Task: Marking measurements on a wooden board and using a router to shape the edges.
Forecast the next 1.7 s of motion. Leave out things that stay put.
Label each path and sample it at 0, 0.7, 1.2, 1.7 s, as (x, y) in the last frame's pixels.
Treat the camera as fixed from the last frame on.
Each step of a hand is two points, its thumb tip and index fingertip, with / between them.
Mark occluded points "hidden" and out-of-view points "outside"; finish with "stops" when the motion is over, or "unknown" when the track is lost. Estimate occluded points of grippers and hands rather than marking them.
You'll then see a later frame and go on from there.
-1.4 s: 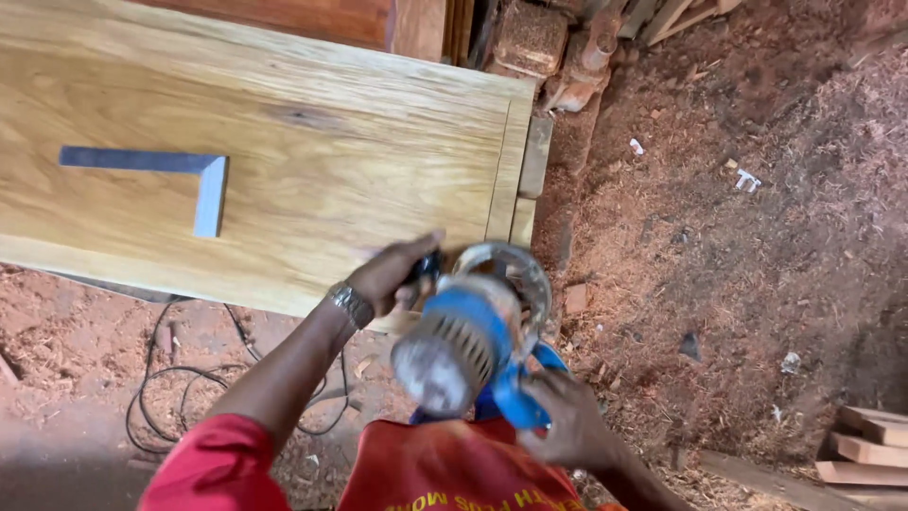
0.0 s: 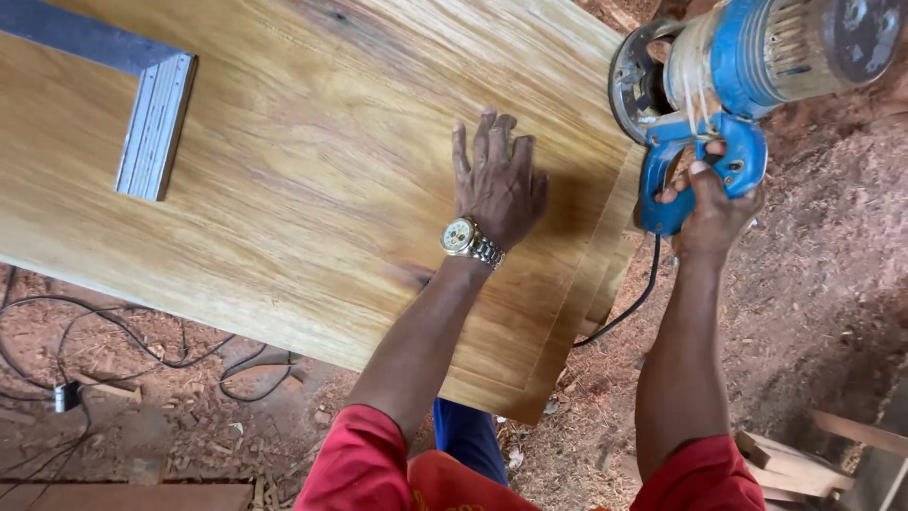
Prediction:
blue and silver wood router: (738, 71) (748, 79) (751, 63) (757, 59)
left hand: (541, 174)/(526, 139) (550, 161)/(541, 125) (653, 97)/(652, 55) (656, 74)/(651, 48)
right hand: (697, 167)/(712, 146) (697, 172)/(713, 147) (710, 157)/(743, 130) (719, 155)/(747, 134)

